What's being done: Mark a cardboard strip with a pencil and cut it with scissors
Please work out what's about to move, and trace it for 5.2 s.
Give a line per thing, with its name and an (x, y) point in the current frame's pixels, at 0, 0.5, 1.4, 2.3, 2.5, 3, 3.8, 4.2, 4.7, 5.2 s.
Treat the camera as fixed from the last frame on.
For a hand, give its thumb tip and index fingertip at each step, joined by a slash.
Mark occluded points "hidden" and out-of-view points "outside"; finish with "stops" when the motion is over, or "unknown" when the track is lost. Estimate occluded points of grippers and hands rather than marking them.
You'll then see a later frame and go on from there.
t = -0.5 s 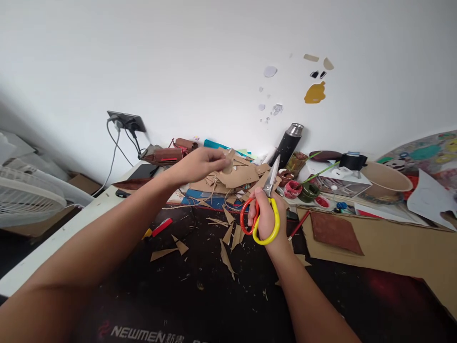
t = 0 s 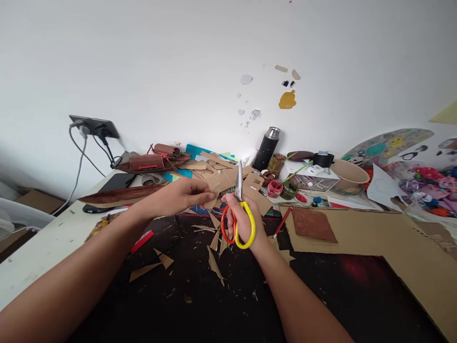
small cardboard piece: (212, 200) (220, 202) (217, 162) (231, 169) stops
left hand: (215, 197)/(202, 205) (225, 203)/(218, 209) (219, 165)/(211, 177) (235, 170)/(222, 181) (235, 171)/(223, 182) (235, 173)/(225, 187) (233, 173)/(226, 187) stops
right hand: (226, 192)/(223, 202) (232, 190)/(234, 205) (232, 189)/(218, 199) (223, 197)/(221, 212) (224, 197)/(222, 212) (224, 196)/(224, 212) (222, 197)/(221, 212) stops

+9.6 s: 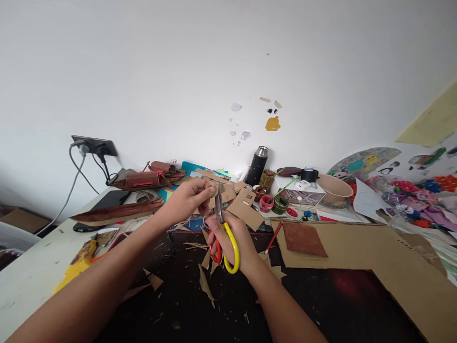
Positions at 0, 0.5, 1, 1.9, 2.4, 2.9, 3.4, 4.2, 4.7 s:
small cardboard piece: (216, 187) (219, 189) (214, 186) (214, 183) (208, 177) (210, 178) (212, 186) (216, 187) (216, 187)
left hand: (219, 189)/(209, 200) (221, 191)/(211, 206) (215, 187)/(207, 202) (218, 184)/(206, 195) (211, 177)/(200, 188) (212, 178)/(201, 189) (215, 186)/(205, 199) (220, 188)/(212, 201) (221, 189)/(213, 200)
right hand: (207, 218)/(207, 226) (214, 211)/(216, 227) (208, 217)/(211, 228) stops

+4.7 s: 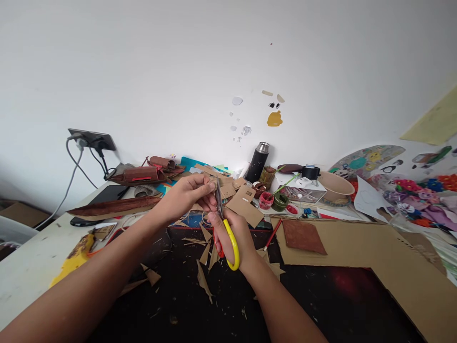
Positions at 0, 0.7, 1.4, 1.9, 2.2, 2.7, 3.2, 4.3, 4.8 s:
right hand: (208, 212)/(211, 226) (209, 211)/(214, 228) (209, 213)/(215, 230) (211, 211)/(215, 226) (207, 212)/(214, 227) (210, 212)/(215, 230) (212, 213)/(214, 228) (201, 220)/(201, 223) (207, 213)/(209, 226)

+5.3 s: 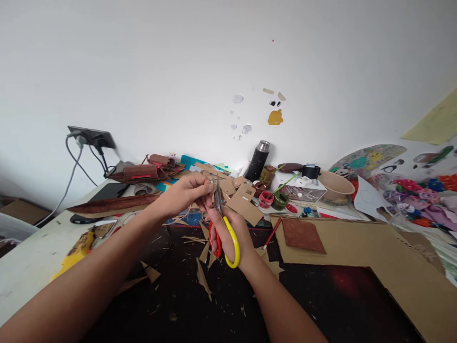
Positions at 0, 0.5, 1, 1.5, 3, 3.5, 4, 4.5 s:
scissors with red and yellow handles: (221, 220) (222, 220) (223, 220) (222, 219) (233, 213) (234, 211) (221, 218) (222, 220)
small cardboard piece: (214, 184) (215, 184) (215, 185) (213, 184) (219, 200) (221, 202) (210, 176) (211, 180)
left hand: (219, 185)/(210, 199) (220, 186)/(211, 200) (220, 186)/(212, 198) (218, 189)/(208, 198) (223, 197)/(215, 205) (224, 200)/(217, 205) (211, 176)/(203, 182) (215, 182)/(206, 189)
right hand: (209, 208)/(207, 222) (210, 207)/(208, 222) (210, 207)/(211, 225) (209, 209)/(210, 225) (222, 198)/(222, 213) (218, 201)/(223, 208) (215, 203)/(204, 213) (212, 206)/(210, 221)

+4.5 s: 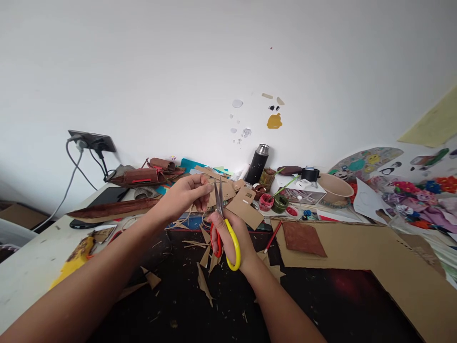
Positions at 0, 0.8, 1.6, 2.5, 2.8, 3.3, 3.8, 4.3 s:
scissors with red and yellow handles: (223, 224) (222, 224) (221, 225) (221, 224) (220, 224) (226, 221) (234, 217) (235, 217)
small cardboard piece: (212, 184) (213, 190) (212, 190) (210, 191) (210, 191) (215, 195) (221, 205) (222, 205)
left hand: (216, 186)/(207, 193) (220, 194)/(210, 197) (219, 191)/(209, 198) (216, 194)/(207, 198) (216, 195)/(208, 198) (218, 196)/(209, 199) (225, 205)/(215, 208) (226, 203)/(215, 209)
right hand: (213, 211)/(210, 226) (208, 215)/(211, 226) (208, 215)/(211, 227) (208, 216)/(213, 230) (209, 216)/(212, 229) (214, 208)/(216, 223) (219, 203)/(222, 214) (220, 205)/(223, 212)

